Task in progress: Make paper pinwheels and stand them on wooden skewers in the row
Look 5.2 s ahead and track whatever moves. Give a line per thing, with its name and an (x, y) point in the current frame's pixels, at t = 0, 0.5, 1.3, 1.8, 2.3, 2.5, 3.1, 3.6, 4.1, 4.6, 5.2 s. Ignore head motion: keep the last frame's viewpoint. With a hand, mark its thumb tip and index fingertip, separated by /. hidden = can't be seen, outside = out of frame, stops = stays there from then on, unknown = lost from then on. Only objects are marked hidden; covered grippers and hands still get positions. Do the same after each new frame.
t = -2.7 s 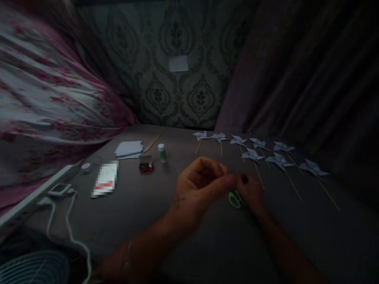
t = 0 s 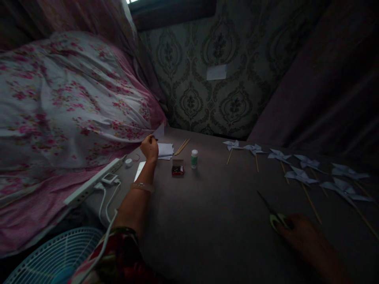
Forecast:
white paper square: (159, 132) (223, 159) (233, 201) (229, 192) (240, 167) (244, 167) (243, 173) (247, 179) (254, 179) (232, 160) (235, 163)
green-handled scissors: (273, 214) (269, 206) (270, 212) (269, 212) (277, 189) (281, 182) (272, 185) (266, 187) (275, 191) (252, 193) (237, 203)
left hand: (154, 138)/(156, 136) (212, 169)/(214, 164) (221, 193)/(225, 193) (218, 190)/(218, 185) (224, 171)/(221, 166) (230, 169)/(228, 165) (228, 169)/(230, 166) (234, 172)/(230, 167) (247, 190)/(242, 187) (232, 171)/(225, 175) (233, 176)/(229, 177)
right hand: (274, 218)/(283, 231) (270, 213)/(276, 215) (274, 223)/(280, 224) (279, 227)/(280, 222) (275, 197)/(275, 200) (269, 180)/(269, 188) (258, 183)/(257, 188) (256, 185)/(259, 190) (262, 188)/(262, 190) (242, 192)/(245, 203) (228, 204)/(232, 217)

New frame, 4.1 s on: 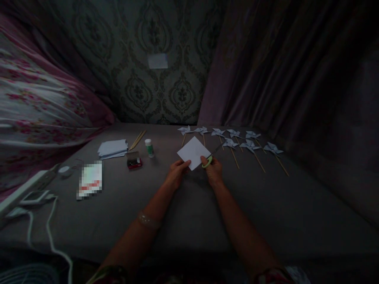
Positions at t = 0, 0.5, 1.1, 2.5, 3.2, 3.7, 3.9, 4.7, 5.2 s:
white paper square: (194, 152) (176, 141) (178, 143) stops
green-handled scissors: (210, 158) (196, 164) (186, 174) (187, 173) stops
left hand: (192, 162)/(190, 162) (178, 151)/(175, 156) (180, 154)/(178, 157) stops
right hand: (201, 158)/(203, 160) (189, 165)/(193, 173) (179, 177)/(185, 187) (180, 177)/(187, 187) (178, 176)/(188, 186) stops

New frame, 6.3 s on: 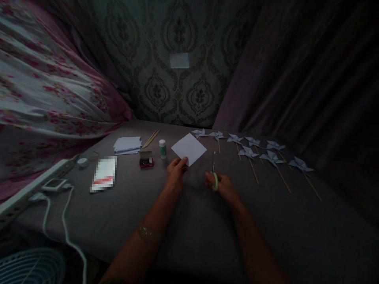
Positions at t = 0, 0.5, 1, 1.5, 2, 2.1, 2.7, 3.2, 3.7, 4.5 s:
white paper square: (189, 148) (206, 159) (206, 161) (207, 157) (196, 150) (197, 149) (199, 144) (199, 148) stops
green-handled scissors: (214, 173) (234, 166) (226, 168) (224, 170) (209, 171) (209, 169) (212, 176) (208, 179) stops
left hand: (190, 158)/(186, 162) (199, 164)/(195, 163) (197, 161)/(194, 162) (210, 170)/(205, 173) (200, 163)/(195, 166) (200, 163)/(195, 165) (203, 157)/(198, 158) (202, 161)/(198, 162) stops
right hand: (204, 173)/(207, 185) (223, 164)/(222, 173) (215, 169)/(217, 172) (214, 166)/(216, 170) (203, 171)/(208, 181) (203, 169)/(208, 180) (206, 175)/(207, 186) (202, 183)/(204, 191) (200, 184)/(206, 192) (201, 182)/(207, 191)

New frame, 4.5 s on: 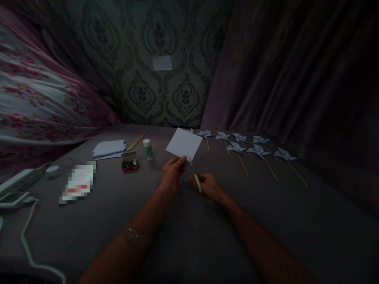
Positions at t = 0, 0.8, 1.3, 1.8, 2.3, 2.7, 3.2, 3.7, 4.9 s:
white paper square: (184, 144) (184, 144) (183, 143) (189, 144) (188, 144) (188, 144) (189, 144) (189, 144) (190, 152)
green-handled scissors: (195, 174) (195, 175) (195, 175) (196, 173) (197, 172) (196, 172) (197, 172) (197, 171) (217, 162)
right hand: (188, 179)/(196, 188) (187, 179)/(196, 188) (187, 179)/(195, 188) (189, 177)/(197, 185) (188, 177)/(196, 185) (188, 176)/(196, 185) (189, 176)/(197, 185) (188, 176)/(197, 187) (206, 162)/(210, 170)

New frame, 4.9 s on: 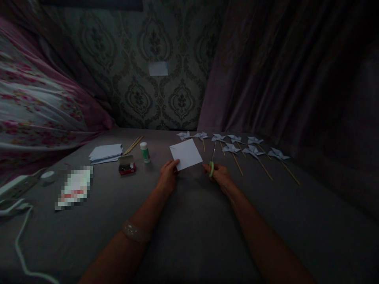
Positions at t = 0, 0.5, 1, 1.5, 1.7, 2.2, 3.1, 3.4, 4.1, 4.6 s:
white paper square: (186, 154) (193, 162) (194, 161) (197, 156) (196, 156) (177, 146) stops
green-handled scissors: (213, 163) (214, 160) (211, 164) (214, 163) (213, 163) (197, 174) (194, 176) stops
left hand: (181, 160)/(177, 162) (187, 164)/(186, 163) (186, 160)/(184, 162) (196, 167)/(193, 170) (197, 169)/(193, 172) (182, 159)/(179, 161) stops
right hand: (202, 164)/(206, 171) (204, 163)/(208, 170) (201, 166)/(204, 169) (204, 163)/(208, 168) (203, 163)/(206, 167) (188, 176)/(194, 185) (187, 180)/(195, 190) stops

